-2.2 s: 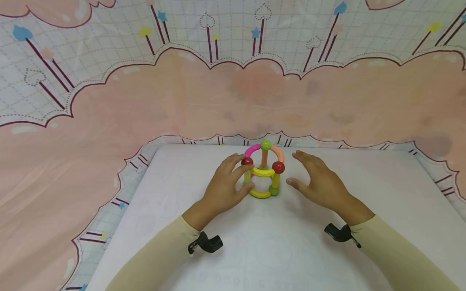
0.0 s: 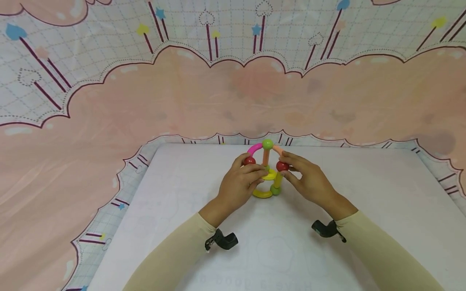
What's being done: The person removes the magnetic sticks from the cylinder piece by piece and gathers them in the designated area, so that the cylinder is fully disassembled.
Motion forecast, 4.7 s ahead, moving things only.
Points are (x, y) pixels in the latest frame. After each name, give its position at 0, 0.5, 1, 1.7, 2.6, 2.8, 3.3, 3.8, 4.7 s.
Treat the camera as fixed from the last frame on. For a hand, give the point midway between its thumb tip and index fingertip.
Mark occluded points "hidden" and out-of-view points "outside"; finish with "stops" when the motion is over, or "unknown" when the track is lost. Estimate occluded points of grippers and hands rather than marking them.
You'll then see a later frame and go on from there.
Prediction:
yellow curved magnetic stick: (267, 177) (262, 179) (258, 179) (251, 178) (251, 178) (251, 178) (253, 180) (257, 184) (262, 187)
red magnetic ball: (249, 162) (249, 162) (249, 162) (249, 162) (249, 163) (249, 163) (250, 165) (253, 170) (255, 173)
pink curved magnetic stick: (254, 148) (254, 148) (254, 148) (254, 148) (253, 149) (254, 149) (251, 151) (249, 155) (249, 158)
left hand: (261, 177) (258, 179) (256, 175) (240, 172) (243, 187) (244, 188) (243, 191) (244, 195) (245, 189)
right hand: (276, 168) (275, 169) (275, 169) (282, 174) (271, 192) (270, 193) (269, 193) (269, 193) (275, 195)

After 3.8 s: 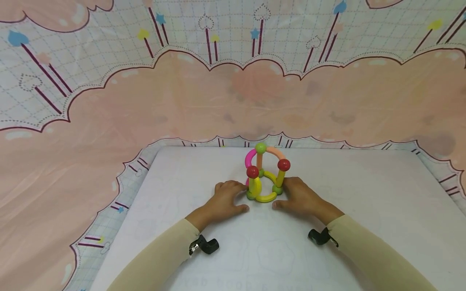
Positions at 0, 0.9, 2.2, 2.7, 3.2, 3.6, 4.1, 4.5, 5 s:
yellow curved magnetic stick: (257, 186) (263, 189) (274, 189) (274, 189) (272, 186) (272, 186) (273, 192) (272, 200) (276, 192)
red magnetic ball: (253, 172) (255, 175) (263, 178) stops
pink curved magnetic stick: (249, 157) (249, 160) (248, 167) (248, 162) stops
left hand: (244, 197) (245, 191) (246, 198) (240, 182) (260, 182) stops

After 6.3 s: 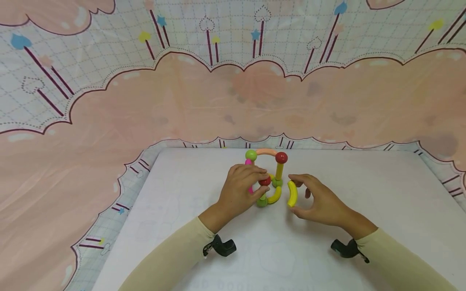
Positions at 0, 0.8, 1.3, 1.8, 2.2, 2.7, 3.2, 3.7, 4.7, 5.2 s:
yellow curved magnetic stick: (293, 194) (315, 195) (325, 197) (333, 198) (340, 200) stops
right hand: (284, 194) (306, 196) (317, 197) (326, 199) (331, 201) (333, 203) (334, 204) (333, 204) (300, 197) (286, 197)

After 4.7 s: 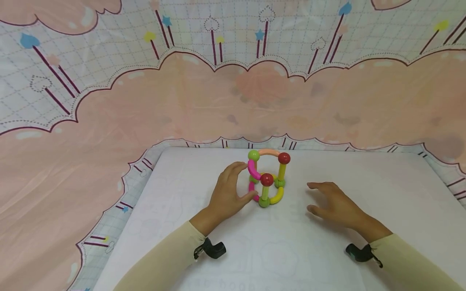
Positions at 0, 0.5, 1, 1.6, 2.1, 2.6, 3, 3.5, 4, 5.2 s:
left hand: (247, 179) (246, 188) (250, 188) (249, 191) (250, 186) (256, 182) stops
right hand: (302, 197) (288, 197) (280, 196) (278, 196) (277, 188) (266, 184) stops

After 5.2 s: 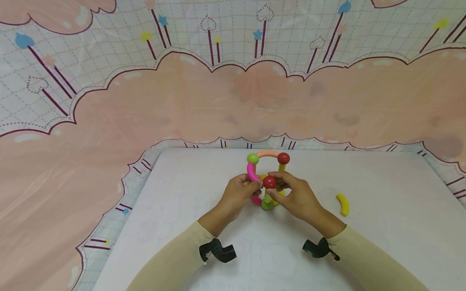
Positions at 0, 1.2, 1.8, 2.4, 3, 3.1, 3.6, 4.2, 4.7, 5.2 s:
red magnetic ball: (269, 183) (270, 184) (270, 184) (270, 184) (270, 184) (271, 184) (270, 184) (272, 182) (286, 178) (300, 174)
left hand: (256, 182) (243, 181) (240, 176) (256, 192) (265, 191) stops
right hand: (263, 184) (264, 186) (264, 186) (264, 186) (264, 186) (264, 186) (265, 187) (267, 184) (280, 181) (295, 175)

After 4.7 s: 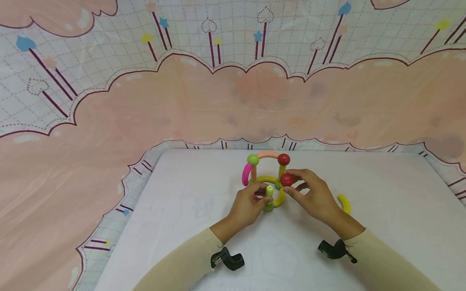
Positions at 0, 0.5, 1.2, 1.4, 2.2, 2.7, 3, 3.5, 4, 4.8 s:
red magnetic ball: (287, 179) (301, 175) (309, 168) (310, 166) (311, 159) (310, 159) stops
right hand: (280, 182) (295, 176) (304, 169) (306, 167) (307, 159) (305, 159) stops

